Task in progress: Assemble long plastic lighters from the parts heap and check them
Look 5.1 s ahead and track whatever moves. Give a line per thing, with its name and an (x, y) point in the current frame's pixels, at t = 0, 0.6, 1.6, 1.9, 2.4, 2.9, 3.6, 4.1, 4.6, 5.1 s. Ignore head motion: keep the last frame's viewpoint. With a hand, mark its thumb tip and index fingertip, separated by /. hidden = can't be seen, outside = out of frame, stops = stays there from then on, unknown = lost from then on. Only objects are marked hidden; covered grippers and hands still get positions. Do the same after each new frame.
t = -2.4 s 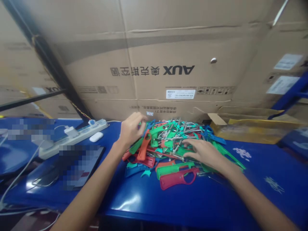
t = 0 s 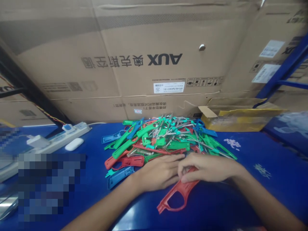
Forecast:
red lighter shell half: (182, 189) (182, 180) (186, 178) (176, 181) stops
metal nozzle tube with green collar and wire: hidden hidden (176, 134) (181, 128) (170, 139) (167, 140) (147, 133) (151, 143) (158, 152) (156, 175)
left hand: (183, 180)/(189, 173) (175, 169)/(178, 175) (193, 190)/(188, 180) (178, 165)/(180, 166) (163, 143)/(166, 141) (156, 138)/(160, 133) (146, 135)/(164, 140) (114, 133)/(140, 122) (162, 159)/(163, 152) (156, 180)/(153, 177)
right hand: (183, 182)/(181, 184) (176, 172)/(179, 176) (180, 137)/(177, 135) (189, 129)/(186, 126) (184, 138)/(176, 137) (184, 140)/(180, 136) (167, 159)/(163, 144) (173, 149)/(172, 147) (168, 158)/(164, 145) (177, 175)/(173, 168)

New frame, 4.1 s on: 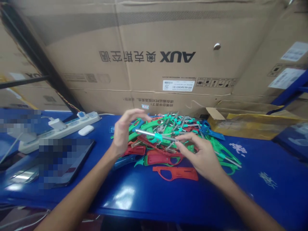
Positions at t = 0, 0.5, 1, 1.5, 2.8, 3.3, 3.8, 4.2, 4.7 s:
metal nozzle tube with green collar and wire: (155, 136) (161, 146) (158, 167) (158, 169) (159, 170) (159, 169) (166, 170) (163, 167) (158, 170)
left hand: (125, 121)/(147, 115) (164, 152)/(166, 147) (157, 171)/(154, 168) (155, 174)/(154, 171) (157, 172)/(155, 171) (157, 172)/(155, 170) (164, 172)/(162, 171) (162, 165)/(160, 167) (163, 164)/(161, 166)
right hand: (177, 144)/(175, 142) (171, 152)/(168, 139) (177, 169)/(174, 163) (184, 170)/(181, 171) (181, 167)/(179, 169) (183, 173)/(182, 173) (184, 171)/(182, 173) (184, 171)/(182, 173) (182, 169)/(183, 174)

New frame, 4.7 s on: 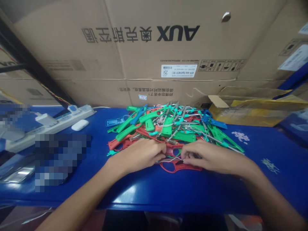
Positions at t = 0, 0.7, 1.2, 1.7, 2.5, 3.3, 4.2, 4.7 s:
left hand: (164, 156)/(162, 158) (157, 164)/(152, 163) (157, 160)/(150, 161) (157, 162)/(150, 161) (160, 166)/(155, 161) (160, 167)/(155, 160) (162, 170)/(157, 163) (160, 170)/(156, 163)
right hand: (184, 160)/(186, 164) (182, 159)/(185, 164) (182, 158)/(184, 163) (183, 162)/(184, 166) (185, 165)/(185, 168) (187, 169)/(180, 166) (188, 174)/(181, 163) (177, 151)/(179, 155)

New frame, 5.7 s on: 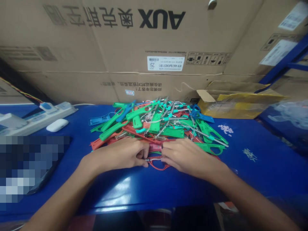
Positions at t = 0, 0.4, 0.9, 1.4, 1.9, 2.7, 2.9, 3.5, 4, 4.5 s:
red lighter shell half: (165, 166) (164, 164) (166, 167) (172, 167) (172, 171) (172, 169) (168, 161) (166, 162) stops
metal nozzle tube with green collar and wire: (148, 160) (148, 161) (147, 163) (159, 164) (162, 164) (161, 163) (161, 157) (162, 157) hidden hidden
left hand: (146, 166)/(142, 161) (147, 168)/(141, 161) (146, 167)/(142, 163) (158, 168)/(144, 163) (162, 168)/(157, 165) (159, 165)/(155, 166) (158, 160)/(154, 161) (159, 159)/(154, 159) (160, 157)/(155, 158) (161, 157)/(155, 159)
right hand: (161, 161)/(166, 160) (162, 156)/(166, 158) (166, 166)/(171, 168) (170, 157)/(172, 162) (175, 161)/(173, 168) (171, 164)/(171, 167) (170, 165)/(165, 160) (169, 161)/(163, 162) stops

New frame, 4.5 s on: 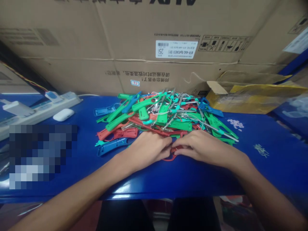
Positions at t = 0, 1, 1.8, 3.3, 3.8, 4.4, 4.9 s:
right hand: (175, 152)/(172, 154) (176, 154)/(172, 158) (171, 151)/(182, 162) (182, 159)/(172, 158) (179, 160)/(171, 159) (179, 158)/(171, 157) (181, 156)/(170, 155)

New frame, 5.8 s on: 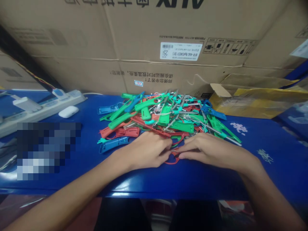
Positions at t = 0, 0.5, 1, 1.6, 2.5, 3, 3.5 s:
red lighter shell half: (176, 157) (178, 156) (174, 159) (175, 158) (174, 158) (178, 158) (185, 155)
left hand: (168, 151)/(164, 153) (168, 151)/(166, 153) (168, 151)/(170, 149) (169, 149)/(166, 151) (169, 147)/(166, 151) (170, 148)/(166, 152) (176, 149)/(172, 146)
right hand: (180, 158)/(173, 160) (176, 150)/(181, 152) (176, 147)/(180, 151) (179, 160)/(172, 160) (179, 156)/(170, 160) (181, 158)/(170, 155) (198, 154)/(185, 144)

